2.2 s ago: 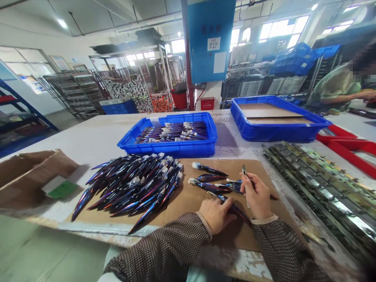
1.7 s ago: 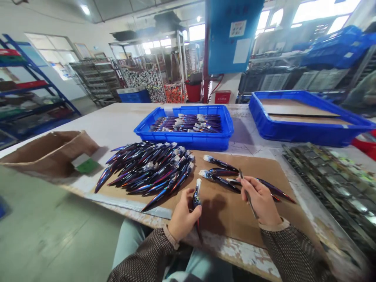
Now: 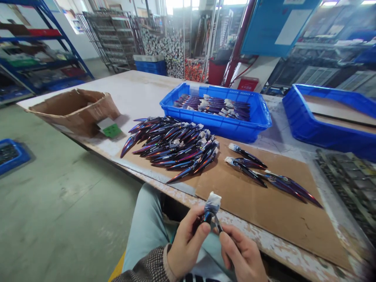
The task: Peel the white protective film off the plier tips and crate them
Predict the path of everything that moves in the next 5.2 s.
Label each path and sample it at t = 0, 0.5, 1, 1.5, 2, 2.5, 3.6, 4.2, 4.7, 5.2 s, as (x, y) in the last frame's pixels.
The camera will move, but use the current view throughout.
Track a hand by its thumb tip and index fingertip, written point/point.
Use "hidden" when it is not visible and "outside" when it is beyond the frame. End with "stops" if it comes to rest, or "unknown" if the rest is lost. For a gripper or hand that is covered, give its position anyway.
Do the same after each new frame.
slim metal craft knife: (221, 230) (218, 229) (212, 227) (212, 227) (224, 225) (242, 217) (282, 186) (232, 209) (226, 221) (226, 224)
iridescent tapered piece with white-wrapped tip: (209, 215) (204, 216) (198, 207) (200, 211) (207, 219) (194, 213) (206, 159) stops
iridescent tapered piece with white-wrapped tip: (246, 172) (246, 172) (246, 172) (246, 172) (246, 172) (246, 172) (236, 167) (219, 190) (215, 203) (215, 205)
left hand: (206, 226)/(208, 209) (202, 228)/(204, 213) (198, 216)/(199, 205) (201, 222)/(201, 207) (207, 234)/(211, 219) (189, 220)/(194, 209) (245, 167)/(240, 165) (218, 193)/(222, 193) (215, 209)/(219, 201) (214, 214)/(217, 202)
right hand: (220, 233)/(212, 237) (219, 230)/(210, 233) (213, 228)/(204, 235) (213, 228)/(205, 235) (221, 223)/(211, 223) (245, 214)/(237, 215) (283, 174)/(272, 174) (233, 210)/(225, 214) (229, 223)/(219, 228) (229, 225)/(215, 228)

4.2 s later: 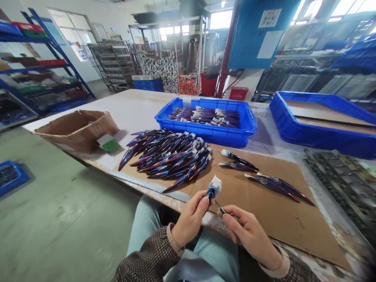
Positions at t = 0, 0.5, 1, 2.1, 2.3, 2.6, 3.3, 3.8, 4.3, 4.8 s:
slim metal craft knife: (223, 212) (217, 225) (218, 228) (282, 206) (265, 201) (262, 188) (274, 184) (259, 188) (236, 213) (227, 219)
iridescent tapered piece with white-wrapped tip: (210, 195) (206, 208) (206, 210) (192, 210) (196, 195) (209, 159) (214, 155) stops
iridescent tapered piece with white-wrapped tip: (238, 166) (238, 166) (238, 166) (238, 166) (238, 166) (238, 166) (245, 168) (226, 173) (223, 193) (215, 203)
left hand: (208, 197)/(213, 197) (205, 213)/(211, 206) (204, 217)/(209, 207) (189, 221)/(197, 212) (197, 199)/(198, 189) (213, 165)/(211, 159) (246, 169)/(235, 164) (225, 179)/(223, 169) (224, 200)/(225, 196) (220, 211)/(219, 202)
right hand: (223, 213)/(217, 218) (218, 225)/(212, 233) (219, 228)/(209, 234) (274, 211)/(263, 209) (268, 196)/(262, 197) (258, 176)/(253, 178) (272, 176)/(265, 178) (257, 182)/(250, 185) (234, 213)/(228, 218) (227, 220)/(220, 227)

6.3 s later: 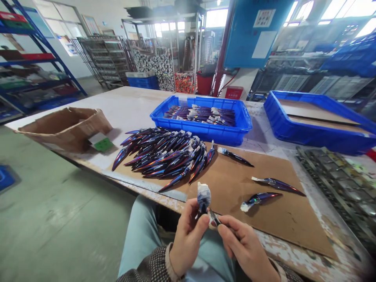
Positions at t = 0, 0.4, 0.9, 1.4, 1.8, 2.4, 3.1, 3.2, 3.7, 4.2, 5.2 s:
slim metal craft knife: (219, 223) (220, 223) (230, 217) (251, 206) (281, 177) (279, 177) (255, 190) (241, 199) (219, 224) (219, 232) (244, 220)
iridescent tapered piece with white-wrapped tip: (203, 206) (206, 212) (209, 220) (217, 200) (199, 166) stops
iridescent tapered piece with white-wrapped tip: (236, 157) (236, 157) (236, 157) (236, 157) (236, 157) (238, 156) (213, 179) (210, 193) (206, 212) (206, 215) (206, 216)
left hand: (207, 217)/(206, 205) (209, 224)/(207, 210) (210, 238)/(209, 218) (218, 209)/(222, 200) (198, 159)/(198, 160) (237, 155)/(230, 150) (219, 179)/(220, 181) (213, 182)/(217, 191) (208, 212)/(212, 208) (208, 222)/(210, 215) (208, 228)/(214, 218)
right hand: (218, 226)/(211, 232) (220, 224)/(211, 227) (229, 219)/(220, 220) (247, 207)/(239, 207) (279, 173)/(270, 174) (280, 172)/(270, 172) (253, 188)/(246, 189) (242, 200)/(235, 202) (219, 225)/(214, 231) (220, 232)/(212, 236) (243, 223)/(235, 223)

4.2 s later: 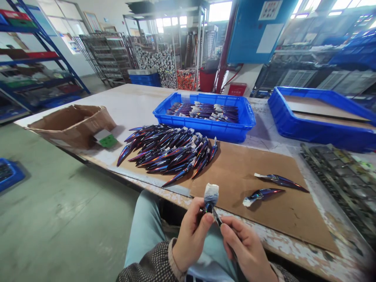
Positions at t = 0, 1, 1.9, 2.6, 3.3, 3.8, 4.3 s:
slim metal craft knife: (221, 224) (246, 213) (306, 225) (294, 228) (245, 217) (223, 219) (221, 225)
iridescent tapered piece with white-wrapped tip: (209, 208) (209, 208) (218, 155) stops
iridescent tapered piece with white-wrapped tip: (263, 194) (263, 194) (263, 194) (235, 193) (220, 196) (211, 201) (210, 205)
left hand: (211, 214)/(212, 208) (210, 219)/(216, 211) (248, 166)/(242, 163) (233, 210)/(239, 200) (226, 203)/(224, 199) (212, 203)/(218, 204) (210, 213)/(215, 205)
right hand: (222, 224)/(214, 228) (245, 216)/(237, 216) (305, 210)/(291, 208) (291, 210)/(279, 209) (244, 214)/(236, 217) (224, 220)/(218, 225) (222, 226)/(216, 232)

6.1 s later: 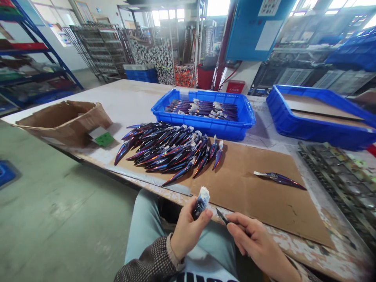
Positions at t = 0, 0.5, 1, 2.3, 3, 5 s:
slim metal craft knife: (226, 221) (221, 222) (222, 222) (250, 224) (280, 208) (230, 208)
iridescent tapered piece with white-wrapped tip: (200, 207) (204, 208) (205, 208) (210, 215) (219, 151) (219, 153)
left hand: (210, 209)/(205, 212) (204, 204)/(204, 220) (206, 209)/(207, 217) (204, 216)/(199, 219) (218, 154)/(215, 149) unknown
right hand: (227, 224)/(221, 227) (222, 226)/(214, 229) (222, 225)/(214, 227) (266, 224)/(256, 220) (280, 197)/(270, 195) (227, 214)/(225, 211)

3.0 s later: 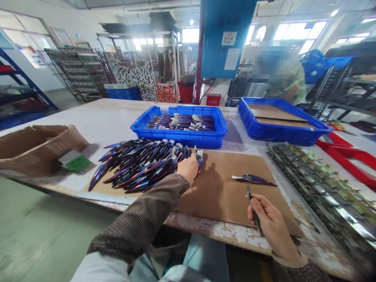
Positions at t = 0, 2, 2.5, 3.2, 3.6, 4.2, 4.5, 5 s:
slim metal craft knife: (254, 210) (210, 218) (207, 223) (202, 232) (200, 240) (199, 244) (199, 250) (243, 226)
iridescent tapered piece with white-wrapped tip: (254, 180) hidden hidden (190, 217) (189, 220) (188, 227) (187, 233) (195, 248)
right hand: (251, 198)/(246, 198) (207, 225)/(206, 222) unknown

